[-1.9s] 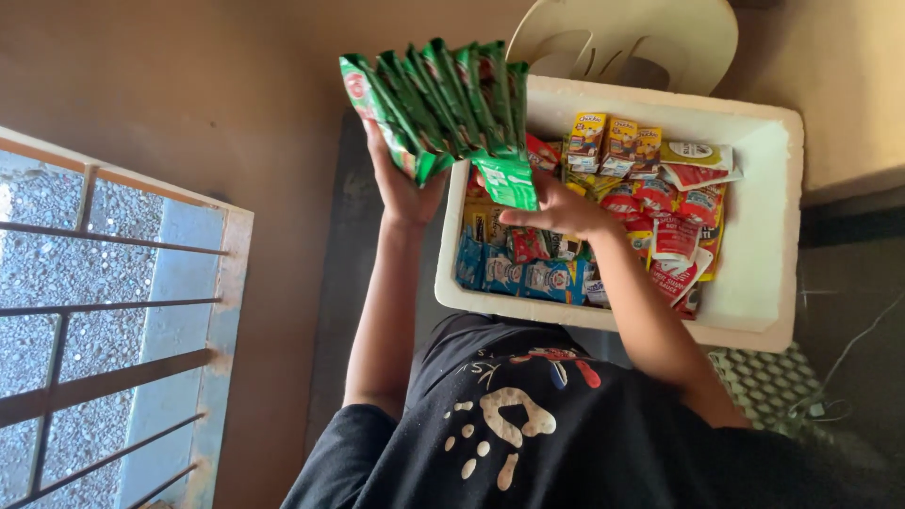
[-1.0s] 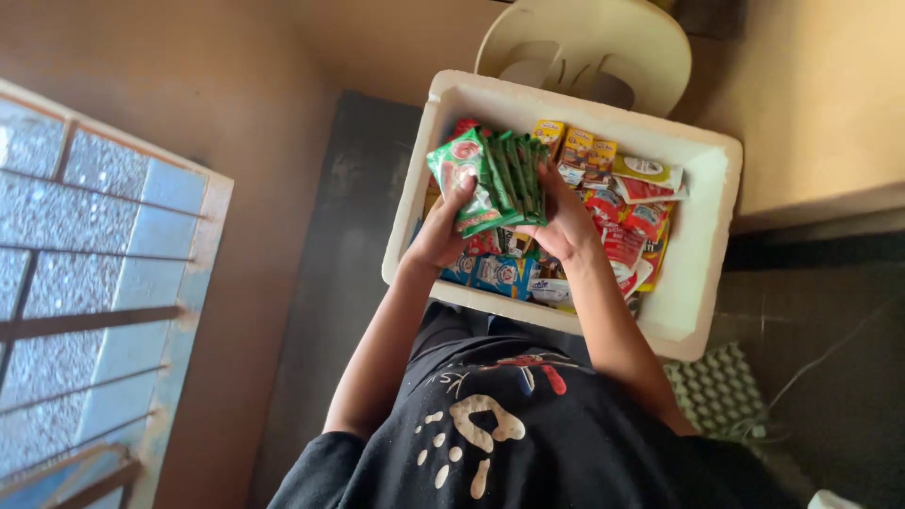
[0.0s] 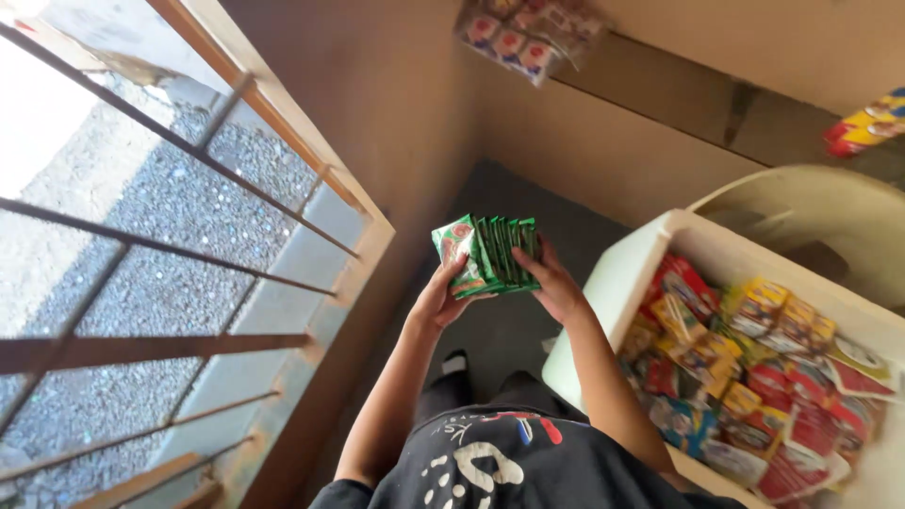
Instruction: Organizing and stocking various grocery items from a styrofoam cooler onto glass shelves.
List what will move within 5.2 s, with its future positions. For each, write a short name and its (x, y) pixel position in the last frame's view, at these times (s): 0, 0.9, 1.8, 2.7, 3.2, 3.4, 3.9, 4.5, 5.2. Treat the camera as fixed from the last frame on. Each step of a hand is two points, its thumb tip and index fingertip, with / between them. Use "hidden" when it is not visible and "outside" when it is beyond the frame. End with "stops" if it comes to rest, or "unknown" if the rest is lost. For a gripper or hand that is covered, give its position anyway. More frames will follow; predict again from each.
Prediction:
bunch of green sachets: (488, 256) outside outside outside outside outside outside outside outside
left hand: (458, 254)/(478, 243) outside outside outside outside outside outside outside (588, 120)/(612, 81)
right hand: (520, 252)/(520, 230) outside outside outside outside outside outside outside (593, 119)/(609, 80)

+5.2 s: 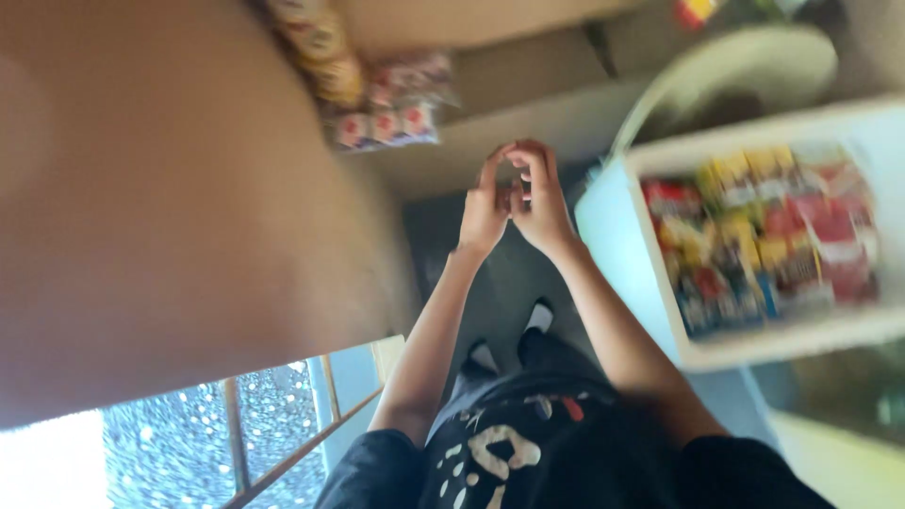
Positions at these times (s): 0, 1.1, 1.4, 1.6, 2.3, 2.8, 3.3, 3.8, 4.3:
yellow Chuckie drink carton: hidden (687, 221) (683, 230) (679, 232) (660, 215) (496, 197) (436, 101) outside outside
left hand: (511, 184)/(507, 145) (689, 301)/(700, 277) (672, 284)/(670, 264) (663, 274)/(642, 258) (666, 221)/(651, 191) (499, 207)/(466, 175) (461, 118)/(424, 105) outside outside
right hand: (521, 189)/(512, 156) (730, 255)/(729, 231) (695, 241)/(693, 213) (693, 243)/(689, 210) (655, 240)/(686, 194) (499, 219)/(516, 173) (472, 127)/(470, 77) outside outside

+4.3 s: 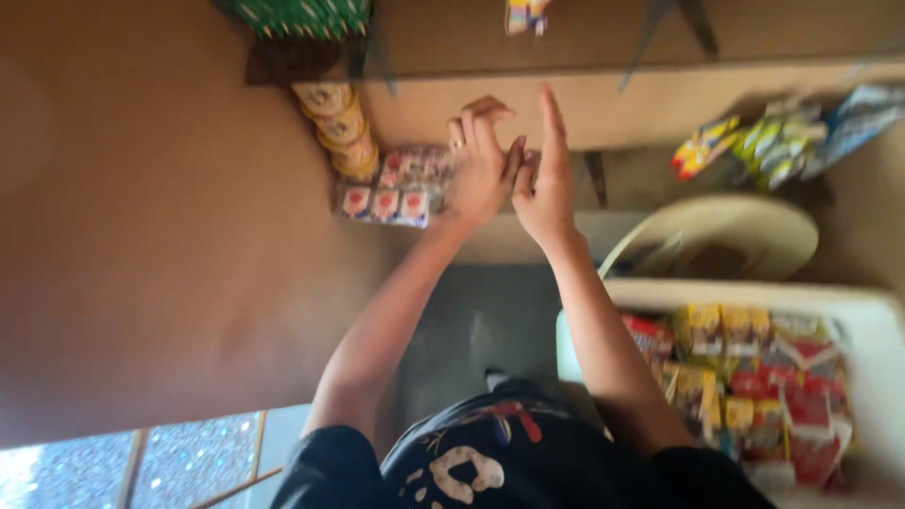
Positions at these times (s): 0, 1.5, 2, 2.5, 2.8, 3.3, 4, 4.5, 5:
yellow Chuckie drink carton: (697, 387) (737, 399) (681, 396) (544, 353) (502, 295) (573, 90) outside outside outside
left hand: (520, 142)/(501, 106) (700, 435)/(684, 410) (686, 417)/(682, 409) (546, 368)/(538, 347) (501, 312)/(491, 285) (549, 106)/(544, 61) (489, 31)/outside (554, 143)/(534, 81) (576, 302)/(579, 271)
right hand: (533, 154)/(546, 92) (731, 415)/(775, 385) (703, 427)/(698, 386) (560, 376)/(559, 340) (509, 316)/(509, 274) (569, 112)/(599, 61) (519, 8)/outside (557, 138)/(572, 90) (582, 295)/(581, 266)

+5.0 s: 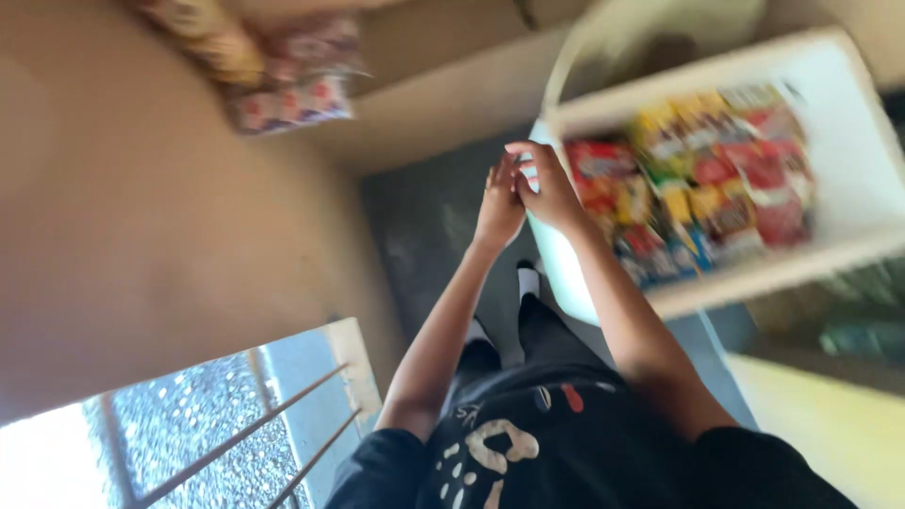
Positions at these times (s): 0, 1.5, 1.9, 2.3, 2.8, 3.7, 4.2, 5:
yellow Chuckie drink carton: (633, 201) (687, 182) (696, 35) outside outside stops
yellow Chuckie drink carton: (706, 202) (706, 202) (706, 202) (706, 202) (706, 202) (706, 202) (720, 250) (704, 190)
yellow Chuckie drink carton: (676, 206) (676, 206) (676, 206) (676, 206) (676, 206) (676, 206) (700, 249) (732, 255)
left hand: (519, 189)/(514, 154) (660, 184)/(639, 168) (607, 72)/(600, 31) outside outside (709, 282)/(693, 247) (714, 271)/(677, 248) (712, 211)/(686, 183)
right hand: (520, 180)/(511, 149) (699, 217)/(728, 157) (675, 71)/outside outside outside (742, 257)/(743, 231) (720, 261)/(735, 243) (730, 192)/(723, 173)

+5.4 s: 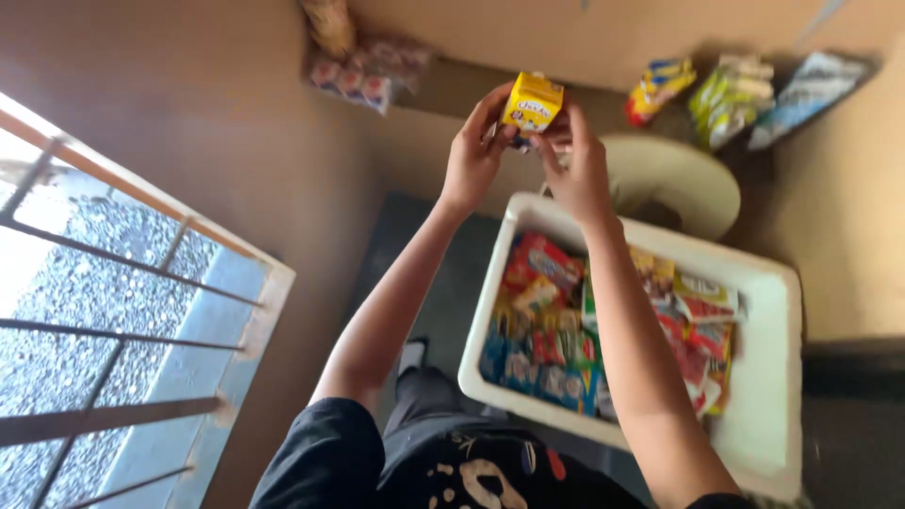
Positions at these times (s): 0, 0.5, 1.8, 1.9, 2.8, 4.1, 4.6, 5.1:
yellow Chuckie drink carton: (532, 107) outside hidden hidden hidden outside stops
yellow Chuckie drink carton: (536, 296) hidden (542, 293) (544, 295) (571, 244) outside outside outside
left hand: (513, 127)/(511, 86) outside (547, 329)/(552, 303) (545, 322)/(549, 289) (540, 242)/(564, 246) outside outside (597, 286)/(613, 239)
right hand: (533, 134)/(557, 89) outside (565, 321)/(562, 305) (557, 331)/(558, 314) (564, 297)/(565, 287) outside outside (625, 240)/(624, 216)

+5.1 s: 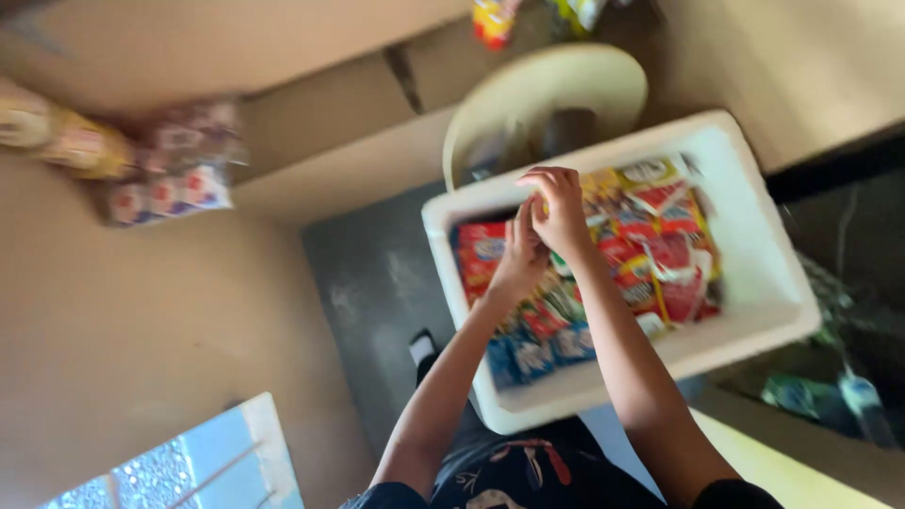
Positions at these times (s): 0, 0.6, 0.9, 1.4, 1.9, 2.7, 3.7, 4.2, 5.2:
yellow Chuckie drink carton: hidden (564, 222) (555, 229) (537, 254) (517, 236) outside hidden hidden hidden
yellow Chuckie drink carton: hidden (595, 215) (588, 223) (524, 230) (527, 228) (534, 225) stops
yellow Chuckie drink carton: hidden (624, 206) (618, 215) (545, 226) (566, 212) (566, 212) (566, 212) (566, 212) hidden
yellow Chuckie drink carton: hidden hidden hidden (505, 240) (504, 244) (503, 254) (503, 254) (492, 219) (523, 172)
left hand: (544, 250)/(528, 200) (565, 221)/(561, 226) (566, 228)/(556, 229) (540, 263)/(516, 240) (521, 244)/(511, 227) outside (434, 95)/(438, 65) (523, 242)/(503, 217) (504, 195)/(484, 158)
right hand: (539, 197)/(522, 179) (603, 217)/(616, 204) (605, 221)/(616, 205) (536, 241)/(553, 204) (535, 233)/(521, 196) outside (467, 40)/outside (549, 259)/(531, 219) (552, 141)/(516, 134)

